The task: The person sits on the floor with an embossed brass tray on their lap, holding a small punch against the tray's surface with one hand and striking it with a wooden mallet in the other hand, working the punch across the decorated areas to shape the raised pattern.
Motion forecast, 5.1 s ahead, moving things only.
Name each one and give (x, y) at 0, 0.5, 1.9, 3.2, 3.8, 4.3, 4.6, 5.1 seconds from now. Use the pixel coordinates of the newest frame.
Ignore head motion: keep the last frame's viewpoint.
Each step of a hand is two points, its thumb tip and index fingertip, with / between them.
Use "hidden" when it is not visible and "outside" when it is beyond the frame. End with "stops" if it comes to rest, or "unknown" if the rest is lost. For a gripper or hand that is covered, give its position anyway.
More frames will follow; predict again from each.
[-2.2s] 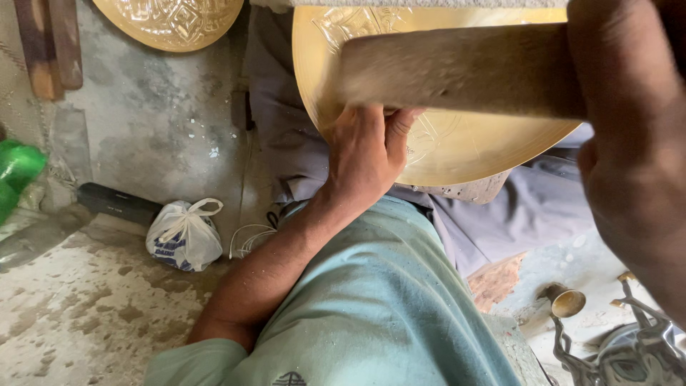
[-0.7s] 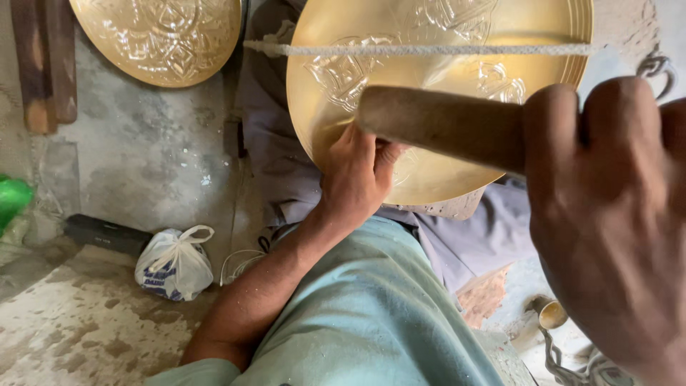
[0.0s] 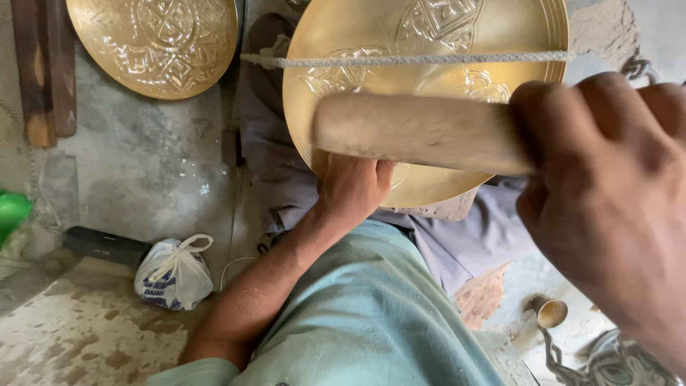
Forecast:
wooden mallet stick: (488, 134) (574, 198) (516, 203) (574, 167) (539, 104) (503, 129) (568, 154) (579, 161)
small metal punch: (407, 134) (430, 122) (435, 150) (420, 142) (377, 129) (387, 141) (423, 135) (429, 134)
left hand: (402, 152)/(393, 138) (429, 145)/(445, 107) (412, 148)/(446, 143) (401, 155)/(425, 130) (398, 140)/(378, 129) (406, 148)/(389, 131) (417, 155)/(420, 125) (423, 154)/(431, 125)
right hand: (554, 158)/(547, 121) (536, 222)/(565, 212) (512, 214)/(537, 199) (523, 201)/(555, 175) (576, 144)/(584, 87) (570, 149)/(547, 95) (584, 189)/(579, 153) (567, 184)/(573, 156)

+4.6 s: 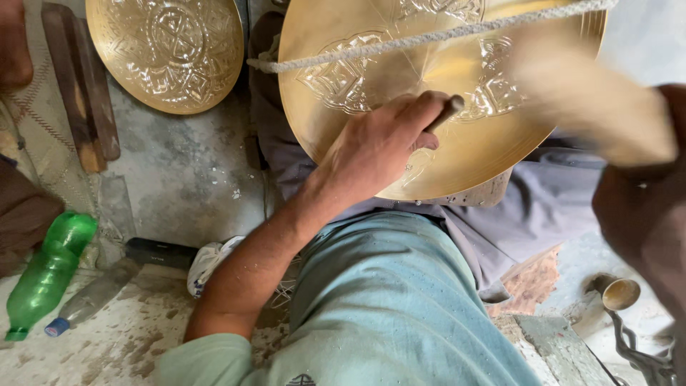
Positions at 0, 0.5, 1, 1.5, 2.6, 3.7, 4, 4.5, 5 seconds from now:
wooden mallet stick: (616, 118) (632, 124) (656, 163) (617, 158) (510, 73) (600, 188) (585, 180) (630, 182) (584, 184)
small metal punch: (441, 117) (446, 116) (465, 136) (475, 141) (396, 135) (452, 149) (430, 134) (444, 122) (458, 137)
left hand: (436, 140)/(436, 107) (443, 138)/(447, 105) (462, 157)/(486, 115) (450, 147)/(489, 122) (420, 146)/(397, 139) (424, 150)/(459, 140) (429, 149)/(425, 130) (446, 146)/(457, 104) (452, 154)/(477, 126)
right hand: (640, 157)/(630, 116) (619, 152)/(623, 119) (627, 193)/(646, 152) (591, 176)/(620, 153) (556, 120)/(580, 54) (562, 214)/(599, 177) (563, 215)/(609, 180) (574, 211)/(619, 186) (590, 194)/(624, 165)

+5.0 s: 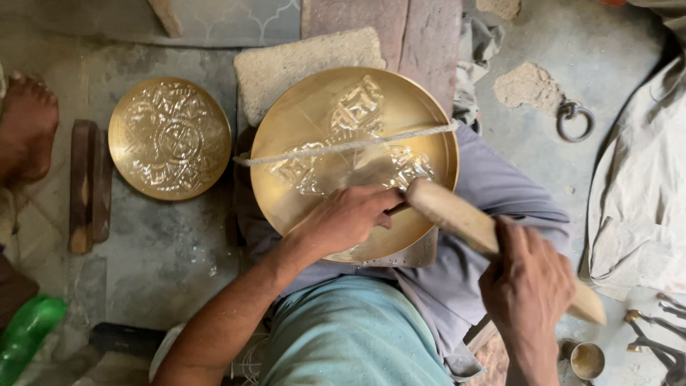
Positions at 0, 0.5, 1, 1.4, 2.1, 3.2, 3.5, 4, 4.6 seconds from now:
wooden mallet stick: (495, 242) (517, 191) (457, 179) (515, 219) (500, 227) (410, 145) (428, 163) (536, 224) (487, 237)
small metal punch: (394, 209) (352, 205) (365, 206) (413, 209) (407, 212) (346, 210) (353, 208) (411, 220) (397, 206)
left hand: (392, 222)/(407, 200) (371, 214)/(351, 196) (376, 217)/(362, 198) (401, 210)/(414, 203) (380, 219)/(408, 204) (366, 219)/(343, 216) (369, 220)/(350, 205) (392, 224)/(409, 208) (373, 212)/(389, 203)
right hand: (502, 250)/(516, 225) (513, 225)/(533, 191) (499, 191)/(478, 158) (520, 232)/(527, 208) (520, 251)/(509, 216) (446, 158)/(403, 136) (487, 176)/(445, 151) (505, 251)/(523, 225) (508, 261)/(499, 223)

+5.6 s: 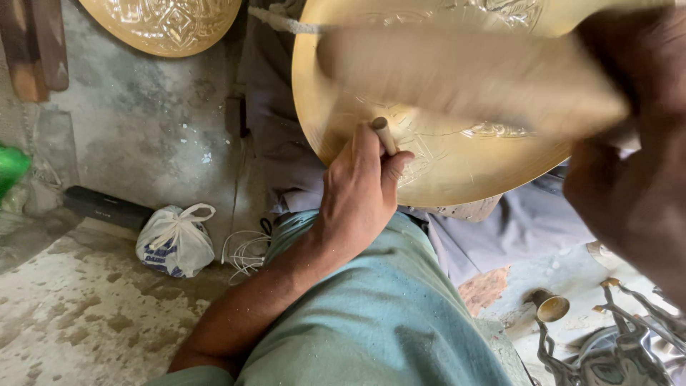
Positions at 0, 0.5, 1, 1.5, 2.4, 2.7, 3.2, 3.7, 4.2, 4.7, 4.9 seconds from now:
wooden mallet stick: (514, 86) (682, 100) (563, 214) (591, 223) (564, 83) (561, 181) (545, 239) (559, 194) (522, 130) (588, 158) (655, 132)
small metal punch: (387, 139) (419, 140) (464, 163) (395, 104) (393, 125) (449, 139) (462, 154) (456, 157) (386, 128) (412, 121) (412, 125)
left hand: (408, 155)/(383, 138) (425, 164)/(419, 133) (429, 165)/(464, 156) (408, 129)/(394, 94) (407, 143)/(394, 110) (414, 145)/(447, 124) (425, 146)/(468, 141) (421, 147)/(461, 135) (403, 139)/(382, 124) (412, 145)/(409, 110) (411, 150)/(416, 115)
right hand: (609, 109)/(565, 53) (618, 169)/(625, 121) (556, 247)/(585, 215) (555, 253)/(596, 227) (626, 142)/(598, 87) (581, 202)/(610, 160) (499, 241)/(542, 228) (544, 214)/(586, 189) (595, 170)/(574, 84) (621, 195)/(626, 133) (611, 176)/(630, 102)

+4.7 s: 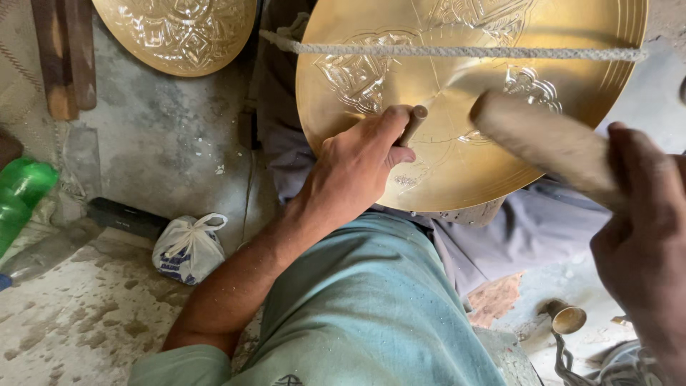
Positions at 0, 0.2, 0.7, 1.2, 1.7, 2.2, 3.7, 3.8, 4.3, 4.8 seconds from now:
wooden mallet stick: (584, 161) (645, 133) (511, 78) (509, 127) (587, 136) (593, 195) (467, 107) (497, 120) (523, 139) (609, 172)
small metal punch: (411, 129) (411, 133) (379, 134) (384, 148) (415, 130) (459, 155) (376, 154) (380, 150) (384, 149) (436, 140)
left hand: (412, 152)/(408, 118) (411, 156)/(414, 122) (399, 150)/(373, 142) (404, 157)/(380, 152) (419, 156)/(412, 123) (424, 155)/(455, 147) (399, 162)/(368, 160) (400, 162)/(370, 157) (404, 159)/(379, 152) (432, 167)/(431, 133)
right hand: (620, 197)/(619, 136) (607, 178)/(618, 105) (579, 138)/(530, 71) (586, 150)/(551, 71) (637, 177)/(631, 126) (572, 216)/(610, 192) (552, 145)/(521, 73) (562, 124)/(528, 65) (601, 152)/(561, 111) (638, 218)/(646, 173)

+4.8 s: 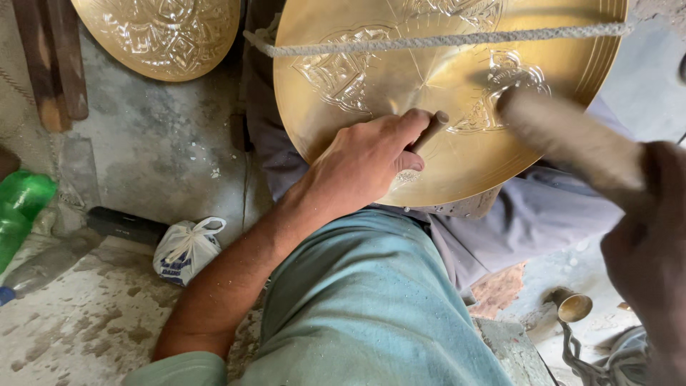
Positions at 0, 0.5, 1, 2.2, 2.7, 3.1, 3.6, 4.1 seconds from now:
wooden mallet stick: (606, 159) (565, 196) (531, 117) (544, 248) (541, 241) (539, 239) (579, 248) (500, 219)
small metal punch: (427, 134) (453, 151) (390, 141) (268, 144) (255, 150) (280, 106) (443, 114) (438, 137)
left hand: (424, 162)/(421, 127) (422, 158)/(445, 149) (404, 160)/(383, 142) (296, 151)/(267, 135) (278, 154)/(254, 135) (304, 125)/(288, 97) (424, 134)/(457, 101) (410, 136)/(443, 133)
right hand: (637, 204)/(643, 159) (565, 218)/(592, 178) (590, 148)/(581, 95) (512, 237)/(545, 229) (515, 231)/(543, 225) (510, 231)/(537, 225) (518, 250)/(549, 239) (486, 233)/(534, 213)

